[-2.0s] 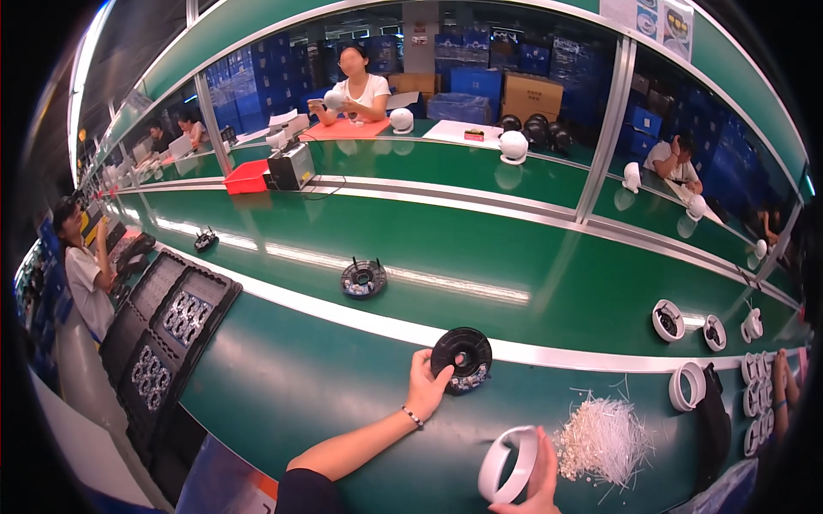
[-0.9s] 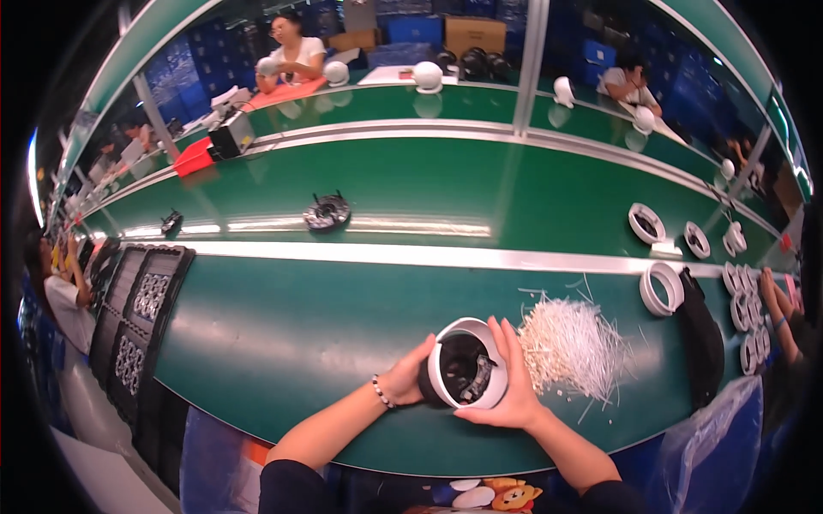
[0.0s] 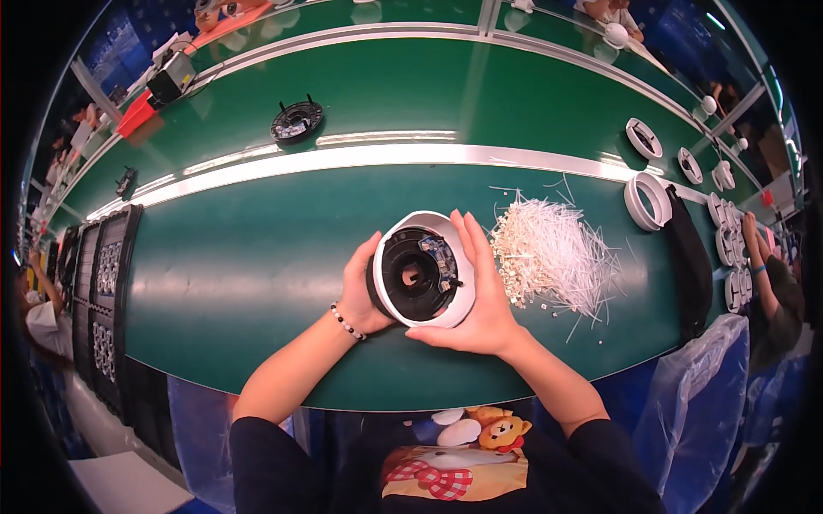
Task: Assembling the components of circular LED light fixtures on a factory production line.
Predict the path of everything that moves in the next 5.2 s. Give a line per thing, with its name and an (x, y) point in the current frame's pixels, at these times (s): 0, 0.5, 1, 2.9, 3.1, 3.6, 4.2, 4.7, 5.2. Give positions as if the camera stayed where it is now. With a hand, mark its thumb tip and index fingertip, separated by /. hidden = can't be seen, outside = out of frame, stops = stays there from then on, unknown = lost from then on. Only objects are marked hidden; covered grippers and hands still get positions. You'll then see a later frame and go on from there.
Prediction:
black round base with circuit board: (414, 275) (412, 279) (440, 263) (556, 96) stops
white plastic housing ring: (424, 271) (413, 281) (442, 262) (556, 98) stops
black round base with circuit board: (297, 123) (297, 123) (297, 123) (416, 118) (421, 135) (358, 202) (372, 201) (423, 236) (402, 248)
white plastic housing ring: (644, 202) (644, 202) (644, 202) (657, 172) (508, 230) (433, 305) (460, 246) (435, 235) (408, 249)
left hand: (372, 228)/(425, 231) (375, 238)/(424, 234) (416, 232)/(456, 223) (413, 97)/(402, 78) (396, 110)/(400, 96) (327, 193)/(328, 174) (345, 213)/(327, 186) (320, 212)/(413, 203) (351, 218)/(406, 205)
right hand: (416, 328)/(470, 215) (410, 335)/(451, 230) (426, 307)/(474, 217) (651, 211)/(652, 204) (540, 286)/(552, 265) (460, 317)/(479, 296) (443, 299)/(495, 201) (420, 300)/(480, 181) (401, 319)/(440, 199)

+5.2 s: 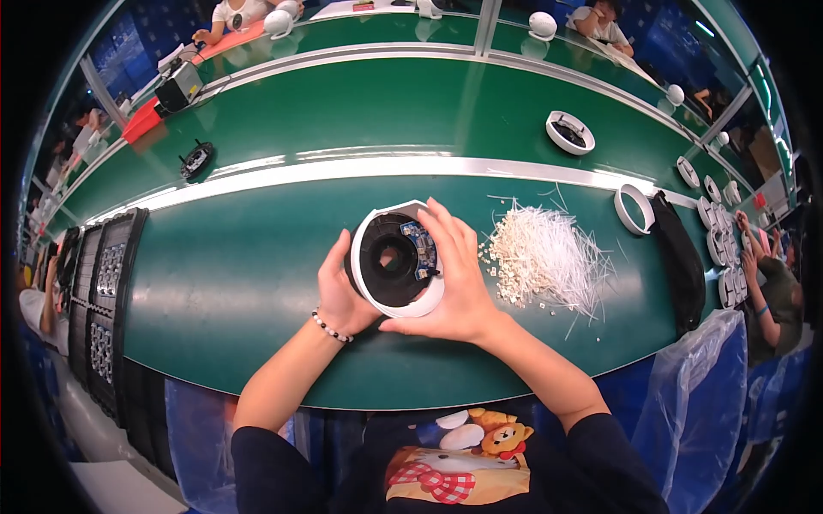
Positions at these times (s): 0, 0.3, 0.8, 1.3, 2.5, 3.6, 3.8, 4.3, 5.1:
black round base with circuit board: (393, 258) (392, 274) (376, 265) (376, 272) (392, 277) (410, 295) (388, 203) (410, 97) (541, 107)
white plastic housing ring: (399, 260) (395, 275) (377, 265) (377, 273) (397, 278) (413, 296) (391, 204) (410, 99) (540, 107)
black round base with circuit board: (197, 161) (197, 161) (197, 161) (197, 161) (197, 161) (197, 161) (197, 161) (197, 161) (335, 144)
white plastic housing ring: (634, 209) (634, 209) (634, 209) (634, 209) (634, 209) (634, 209) (634, 209) (634, 217) (641, 180)
left hand: (348, 231)/(397, 219) (335, 230)/(408, 229) (326, 239)/(390, 217) (333, 253)/(380, 225) (366, 240)/(406, 244) (387, 250)/(431, 258) (362, 190)/(389, 187) (390, 105)/(376, 107) (318, 141)/(306, 124)
right hand: (392, 321)/(425, 213) (395, 329)/(419, 226) (374, 314)/(412, 204) (366, 316)/(421, 220) (425, 308)/(414, 289) (470, 312)/(468, 272) (546, 275)/(555, 241) (636, 217)/(652, 202) (623, 205)/(624, 200)

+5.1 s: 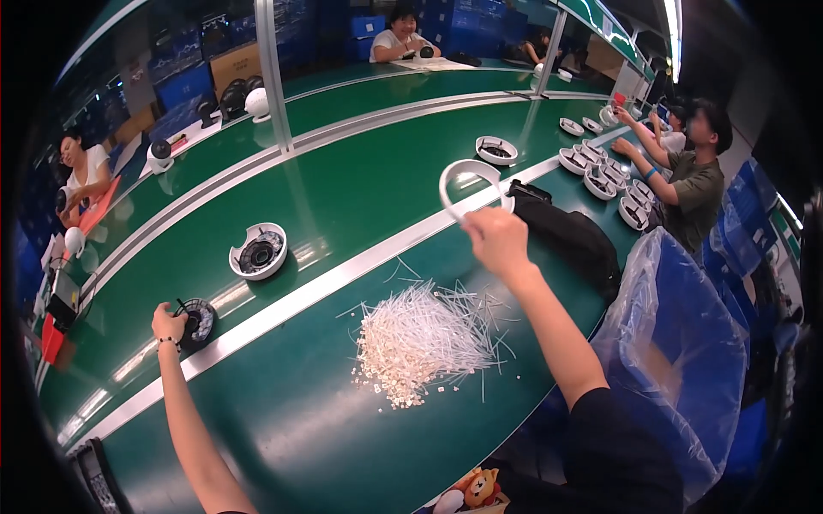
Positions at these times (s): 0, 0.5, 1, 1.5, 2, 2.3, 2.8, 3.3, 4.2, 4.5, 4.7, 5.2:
black round base with circuit board: (192, 324) (197, 376) (210, 413) (214, 443) (263, 449) (278, 442) (274, 432) (258, 435) (328, 424) (344, 419) (347, 419) (347, 427)
white plastic housing ring: (475, 193) (341, 465) (321, 466) (334, 353) (298, 399) (292, 415) (286, 412) (274, 417) (325, 418) (340, 419) (344, 418) (345, 425)
left hand: (184, 317)/(167, 304) (183, 352)/(175, 336) (204, 354)/(196, 340) (247, 363)/(234, 335) (235, 370)/(296, 346) (244, 387)/(283, 362) (233, 401)/(282, 361) (246, 414)/(279, 369) (273, 387)/(315, 377) (290, 389)/(341, 384) (294, 389)/(342, 388) (305, 393)/(331, 403)
right hand: (468, 232)/(466, 226) (383, 476)/(375, 440) (353, 498)/(286, 440) (334, 399)/(359, 288) (316, 442)/(326, 326) (303, 457)/(305, 352) (299, 455)/(297, 357) (291, 454)/(297, 361) (369, 410)/(346, 404) (383, 408)/(364, 403) (387, 408)/(370, 402) (390, 417)/(373, 409)

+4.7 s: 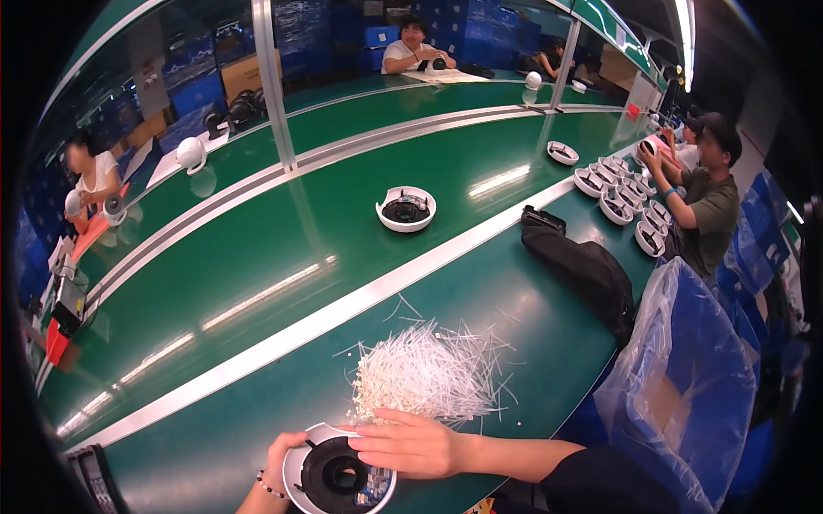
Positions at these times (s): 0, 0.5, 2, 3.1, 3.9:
black round base with circuit board: (342, 475) (343, 480) (197, 342) (222, 331) (222, 331)
white plastic housing ring: (339, 472) (342, 476) (197, 341) (222, 331) (222, 331)
left hand: (293, 431)/(342, 430) (305, 433)/(331, 442) (167, 352)/(186, 344) (176, 352)/(176, 348) (340, 429)/(330, 395)
right hand: (385, 459)/(367, 454) (387, 467)/(370, 460) (368, 465)/(353, 454) (372, 467)/(349, 440) (720, 410)/(734, 392)

